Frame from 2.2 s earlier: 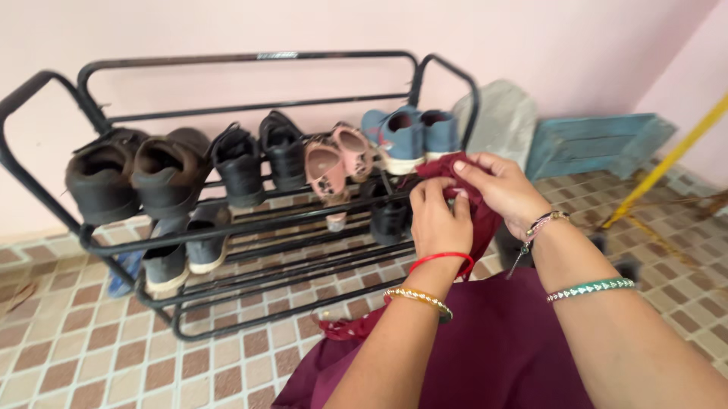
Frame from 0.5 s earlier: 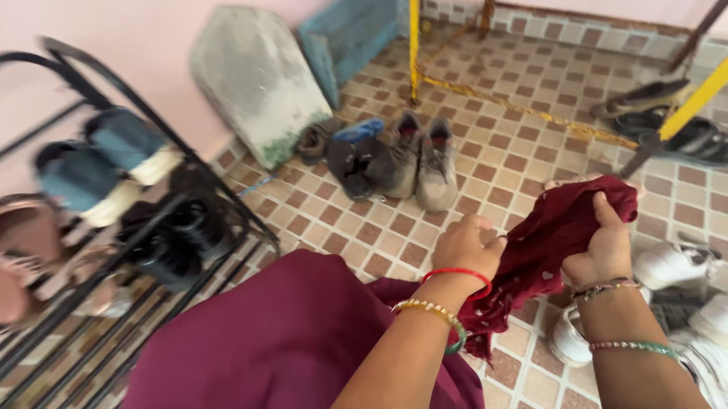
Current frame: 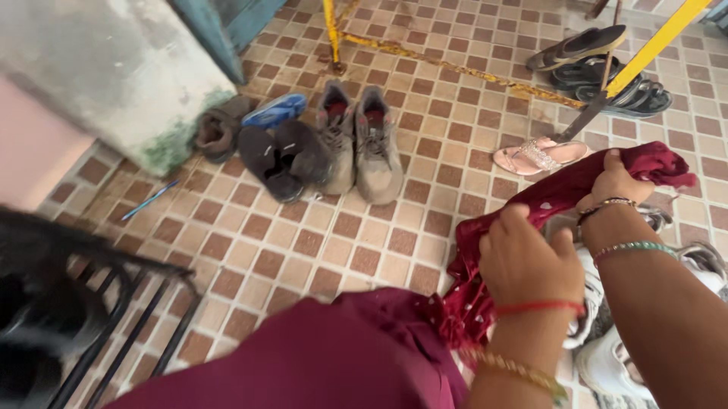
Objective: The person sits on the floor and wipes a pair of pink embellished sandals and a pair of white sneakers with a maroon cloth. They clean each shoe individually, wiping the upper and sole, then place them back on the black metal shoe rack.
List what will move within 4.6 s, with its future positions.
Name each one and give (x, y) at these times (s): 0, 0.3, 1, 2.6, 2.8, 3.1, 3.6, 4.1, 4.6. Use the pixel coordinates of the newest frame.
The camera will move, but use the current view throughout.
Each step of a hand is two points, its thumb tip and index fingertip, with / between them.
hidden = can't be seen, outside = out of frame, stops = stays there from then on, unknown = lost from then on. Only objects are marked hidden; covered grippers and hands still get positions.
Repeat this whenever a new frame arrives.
maroon patterned cloth: (535, 207) (523, 215) (514, 233) (508, 206) (473, 248) (216, 272) (347, 278) (247, 249) (332, 282)
pink embellished sandal: (539, 156) (539, 156) (556, 154) (306, 269) (284, 264) (258, 303) (256, 272) (254, 290) (226, 259)
left hand: (563, 226)/(522, 207) (562, 241)/(508, 211) (515, 251)/(484, 229) (210, 284)/(322, 239) (202, 282)/(285, 224) (204, 280)/(275, 232) (259, 236)/(310, 222) (249, 251)/(310, 223) (195, 264)/(266, 214)
right hand: (613, 152)/(632, 158) (592, 148)/(638, 144) (526, 174)/(534, 162) (569, 88)/(580, 66) (479, 144)/(504, 98) (265, 287)/(227, 263) (404, 211)/(385, 194) (264, 270)/(263, 215) (371, 222)/(353, 217)

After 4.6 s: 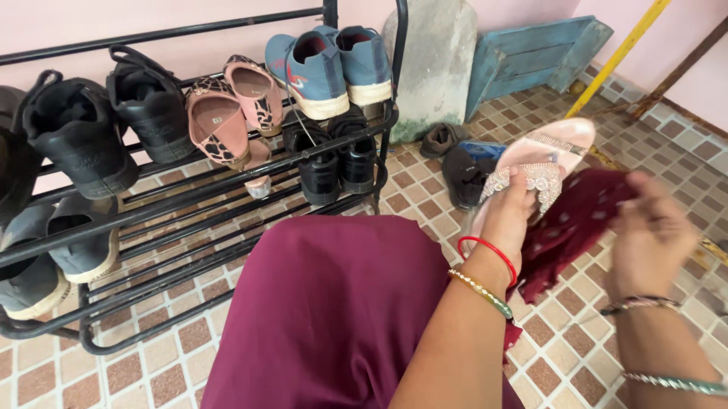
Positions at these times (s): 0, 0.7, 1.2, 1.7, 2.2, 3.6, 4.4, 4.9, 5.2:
maroon patterned cloth: (572, 222) (505, 195) (542, 251) (511, 264) (560, 274) (577, 316) (542, 321) (510, 276) (507, 312)
pink embellished sandal: (531, 176) (513, 166) (511, 171) (518, 180) (511, 190) (494, 193) (506, 187) (513, 180) (485, 196)
left hand: (516, 169)/(539, 175) (479, 177)/(515, 166) (480, 168)/(509, 155) (478, 174)/(512, 166) (490, 168)/(516, 174) (487, 174)/(488, 184) (473, 174)/(492, 178) (481, 172)/(503, 172) (480, 180)/(499, 183)
right hand: (630, 199)/(628, 189) (506, 219)/(506, 189) (578, 208)/(581, 184) (535, 236)/(533, 206) (613, 208)/(589, 185) (631, 255)/(607, 233) (578, 290)/(570, 267) (505, 217)/(539, 187) (503, 204)/(505, 172)

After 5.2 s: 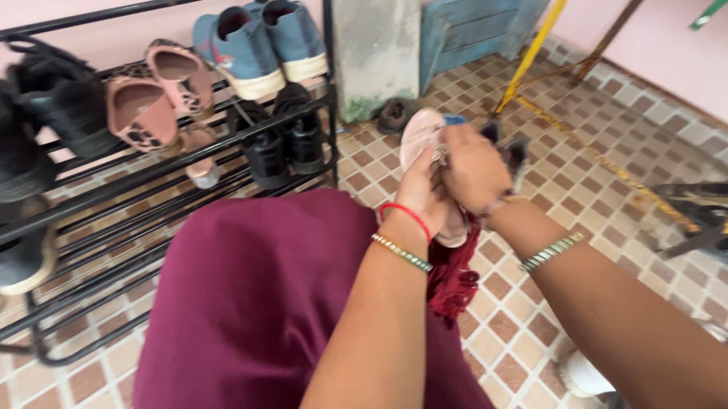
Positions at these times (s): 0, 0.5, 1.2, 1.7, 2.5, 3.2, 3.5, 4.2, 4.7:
maroon patterned cloth: (455, 273) (494, 220) (481, 213) (452, 273) (462, 276) (447, 248) (439, 241) (470, 216) (452, 249)
pink embellished sandal: (432, 165) (444, 242) (426, 229) (419, 179) (417, 160) (408, 162) (420, 157) (424, 171) (425, 184)
left hand: (425, 149)/(445, 151) (412, 178)/(419, 182) (424, 190)/(411, 192) (425, 180)/(403, 168) (413, 148)/(410, 153) (401, 154)/(407, 161) (412, 152)/(419, 156) (408, 152)/(420, 158) (389, 149)/(415, 155)
right hand: (445, 169)/(443, 137) (421, 196)/(428, 187) (411, 187)/(414, 178) (423, 166)/(422, 146) (473, 232)/(460, 222) (458, 215)/(458, 198) (440, 198)/(433, 182) (490, 166)/(489, 143) (474, 216)/(457, 198)

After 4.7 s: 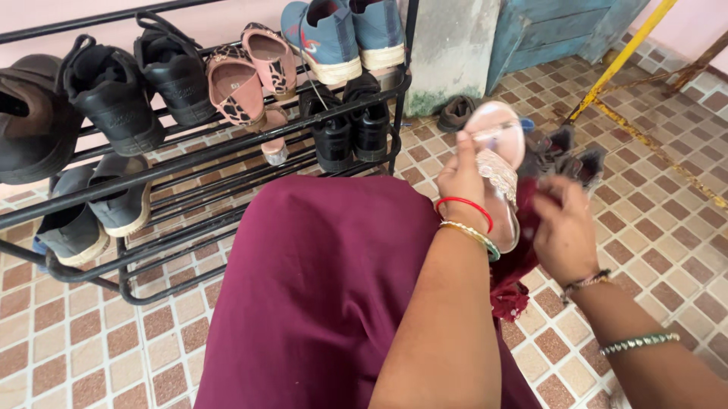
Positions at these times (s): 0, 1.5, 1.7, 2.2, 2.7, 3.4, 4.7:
maroon patterned cloth: (520, 244) (512, 172) (518, 236) (523, 218) (530, 250) (517, 266) (509, 222)
pink embellished sandal: (497, 174) (502, 172) (491, 169) (505, 177) (485, 169) (485, 164) (495, 162)
left hand: (463, 134)/(489, 144) (469, 131)/(490, 155) (453, 130)/(483, 139) (475, 133)/(495, 157) (464, 137)/(473, 154) (475, 149)/(481, 156) (473, 149)/(481, 146)
right hand: (549, 212)/(533, 192) (531, 164)/(509, 145) (540, 204)/(521, 189) (538, 159)/(520, 135) (560, 214)/(550, 189) (548, 242)/(541, 223) (522, 224)/(520, 196)

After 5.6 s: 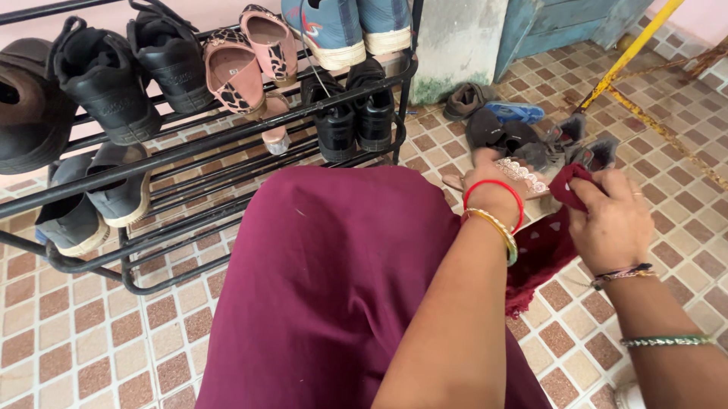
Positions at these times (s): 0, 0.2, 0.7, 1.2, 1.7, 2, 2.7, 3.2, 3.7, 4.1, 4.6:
maroon patterned cloth: (544, 244) (550, 245) (576, 226) (536, 215) (547, 238) (535, 276) (532, 233) (527, 220) (567, 237) (543, 213) (555, 227)
pink embellished sandal: (512, 180) (524, 189) (529, 177) (521, 145) (535, 175) (511, 161) (516, 165) (507, 168) (512, 170) (510, 160) (521, 160)
left hand: (524, 184)/(492, 155) (526, 209)/(520, 167) (523, 189)/(515, 167) (533, 157)/(516, 157) (536, 146)/(530, 149) (481, 136)/(492, 155) (505, 150)/(504, 155) (528, 170)/(519, 158) (526, 169)/(514, 160) (536, 176)/(530, 161) (547, 178)/(540, 169)
right hand: (573, 205)/(572, 188) (588, 208)/(582, 187) (619, 182)/(633, 178) (551, 175)/(553, 162) (563, 189)/(566, 178) (548, 226)/(562, 212) (573, 194)/(576, 171) (556, 189)/(549, 163) (632, 188)/(627, 168) (574, 193)/(563, 163) (606, 174)/(593, 142)

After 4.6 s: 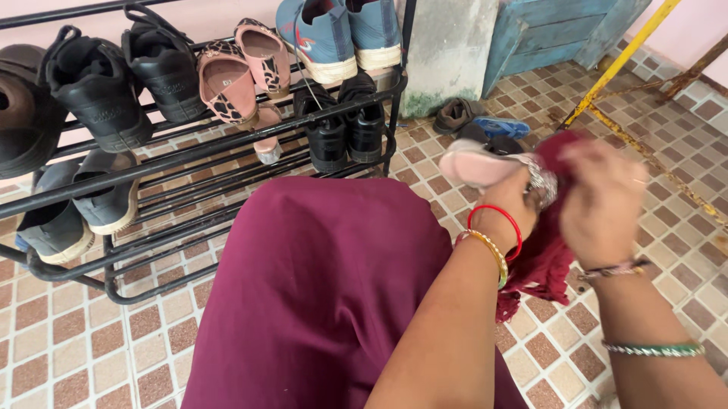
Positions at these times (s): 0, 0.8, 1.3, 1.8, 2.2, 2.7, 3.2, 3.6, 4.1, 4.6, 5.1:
maroon patterned cloth: (544, 239) (530, 240) (564, 244) (521, 234) (531, 246) (511, 227) (514, 260) (541, 266) (579, 253) (545, 282) (504, 212)
pink embellished sandal: (512, 173) (494, 157) (497, 159) (510, 173) (514, 146) (511, 154) (536, 160) (535, 185) (529, 201) (519, 163) (433, 60)
left hand: (536, 191)/(530, 182) (532, 190)/(535, 187) (521, 166)/(507, 164) (506, 164)/(505, 156) (494, 149)/(504, 141) (488, 151)/(495, 146) (526, 160)/(536, 161) (534, 177)/(527, 157) (532, 190)/(505, 178) (533, 168)/(506, 144) (442, 55)/(408, 42)
right hand: (593, 188)/(580, 157) (562, 173)/(540, 145) (623, 204)/(621, 169) (557, 219)/(550, 190) (571, 227)/(564, 209) (507, 240)/(511, 225) (535, 199)/(556, 185) (553, 200)/(555, 197) (589, 183)/(597, 175) (596, 235)/(590, 220) (508, 111)/(523, 96)

